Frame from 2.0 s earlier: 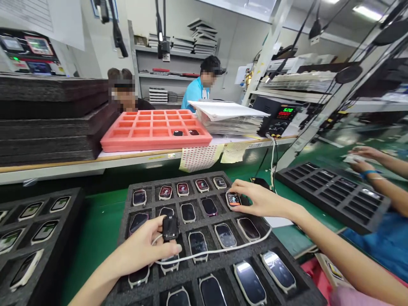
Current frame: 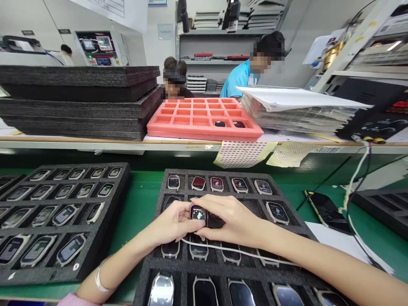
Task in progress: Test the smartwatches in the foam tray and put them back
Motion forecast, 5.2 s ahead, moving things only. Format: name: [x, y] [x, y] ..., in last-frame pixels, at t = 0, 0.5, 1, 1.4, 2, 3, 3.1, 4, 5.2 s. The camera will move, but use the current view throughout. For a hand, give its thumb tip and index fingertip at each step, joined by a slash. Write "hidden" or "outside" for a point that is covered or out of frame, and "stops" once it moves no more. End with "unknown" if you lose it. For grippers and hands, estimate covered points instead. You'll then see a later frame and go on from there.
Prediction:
black charging dock with white cable: hidden hidden hidden [203, 219] [199, 212] hidden hidden hidden [180, 210]
purple smartwatch: [198, 215] [199, 217] [199, 216] [250, 209] hidden [249, 209] stops
silver smartwatch: [224, 212] [224, 212] [224, 212] [224, 212] [219, 211] [195, 214] [196, 216] [197, 218] [213, 207]
left hand: [208, 222]/[200, 225] [209, 222]/[204, 220] [209, 222]/[204, 221] [215, 238]/[216, 223] [211, 235]/[209, 218] [207, 221]/[202, 221] [207, 225]/[203, 223] [209, 225]/[206, 224] [189, 234]/[193, 215]
right hand: [200, 228]/[191, 201] [200, 234]/[194, 206] [201, 231]/[194, 206] [252, 219]/[240, 196] [222, 216]/[218, 208] [198, 226]/[190, 207] [197, 230]/[191, 205] [197, 231]/[192, 206] [197, 213]/[187, 196]

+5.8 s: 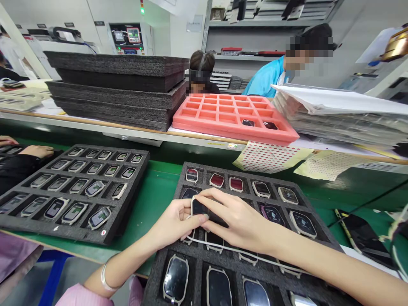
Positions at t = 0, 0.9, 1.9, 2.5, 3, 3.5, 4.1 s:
black charging dock with white cable: hidden hidden [198, 206] [191, 225] hidden hidden hidden
silver smartwatch: [200, 209] [201, 213] [218, 196] hidden hidden hidden [216, 200]
purple smartwatch: [189, 195] [189, 195] [189, 195] [186, 195] [191, 220] [190, 228] [194, 228]
left hand: [211, 214]/[208, 214] [211, 219]/[209, 219] [212, 225]/[211, 209] [202, 246]/[204, 230] [204, 246]/[205, 223] [201, 235]/[195, 236] [204, 236]/[209, 228]
right hand: [203, 219]/[192, 203] [200, 226]/[194, 205] [216, 208]/[212, 192] [182, 202]/[190, 197] [197, 229]/[188, 212] [192, 240]/[183, 221] [196, 243]/[189, 219]

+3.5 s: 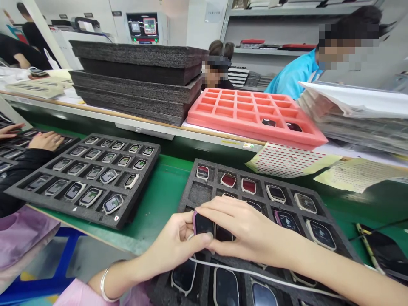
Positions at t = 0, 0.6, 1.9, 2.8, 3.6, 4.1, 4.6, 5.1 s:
black charging dock with white cable: hidden hidden hidden [219, 285] [194, 243] [196, 234] [198, 240] hidden
purple smartwatch: [204, 226] [207, 226] [204, 240] [203, 193] [202, 197] stops
silver smartwatch: hidden [195, 220] [195, 220] [195, 220] [204, 208] [206, 237] [210, 241] [204, 240]
left hand: [215, 235]/[208, 235] [218, 235]/[222, 229] [217, 251]/[215, 239] outside [207, 277]/[207, 253] [217, 259]/[219, 233] [221, 273]/[218, 239] [218, 257]/[219, 240]
right hand: [206, 239]/[197, 218] [209, 242]/[203, 217] [203, 251]/[197, 222] [198, 203]/[199, 184] [203, 225]/[196, 204] [210, 261]/[202, 236] [212, 259]/[203, 232] [205, 261]/[194, 236]

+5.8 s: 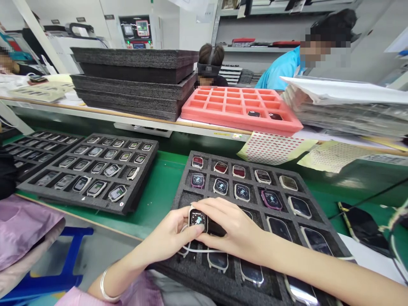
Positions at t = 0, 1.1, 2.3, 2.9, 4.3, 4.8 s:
silver smartwatch: [198, 220] [198, 220] [190, 203] stops
silver smartwatch: hidden hidden [222, 219] [212, 223] [207, 229] [208, 229]
left hand: [207, 225]/[212, 217] [205, 226]/[212, 210] [223, 231]/[220, 222] [223, 236]/[222, 222] [217, 236]/[221, 228] [217, 237]/[220, 228]
right hand: [198, 232]/[191, 207] [197, 235]/[191, 207] [222, 222]/[214, 220] [217, 231]/[204, 214] [207, 239]/[201, 212] [206, 241]/[201, 213]

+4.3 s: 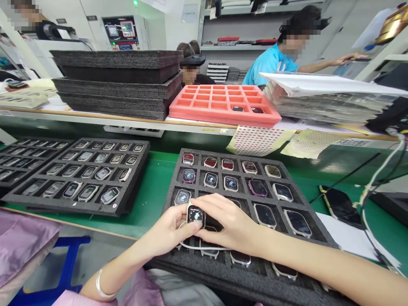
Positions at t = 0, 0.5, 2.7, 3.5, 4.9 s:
silver smartwatch: hidden hidden [209, 212] [207, 213] [242, 221]
silver smartwatch: [265, 215] [265, 215] [265, 215] [265, 215] [264, 229]
right hand: [197, 227]/[190, 203] [197, 229]/[190, 204] [214, 225]/[210, 202] [209, 228]/[201, 204] [273, 238]/[264, 222]

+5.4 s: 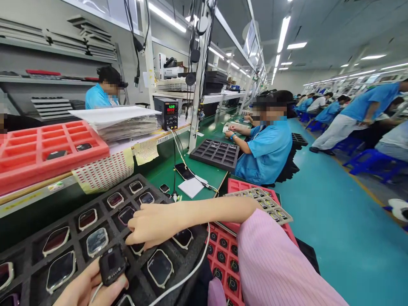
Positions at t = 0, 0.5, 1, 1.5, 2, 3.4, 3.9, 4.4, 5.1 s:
silver smartwatch: [136, 245] [100, 251] [66, 253] [65, 270] [66, 275] [143, 230] hidden hidden hidden
silver smartwatch: [158, 208] [158, 208] [158, 208] [158, 208] [158, 208] hidden [165, 218] [140, 219] [95, 261]
right hand: [142, 245]/[132, 242] [116, 262]/[93, 240] [96, 253]/[71, 246] [98, 262]/[67, 249] [99, 271]/[69, 253] [144, 246]/[132, 226] [168, 222]/[158, 216] [144, 236]/[131, 218] [105, 268]/[82, 260]

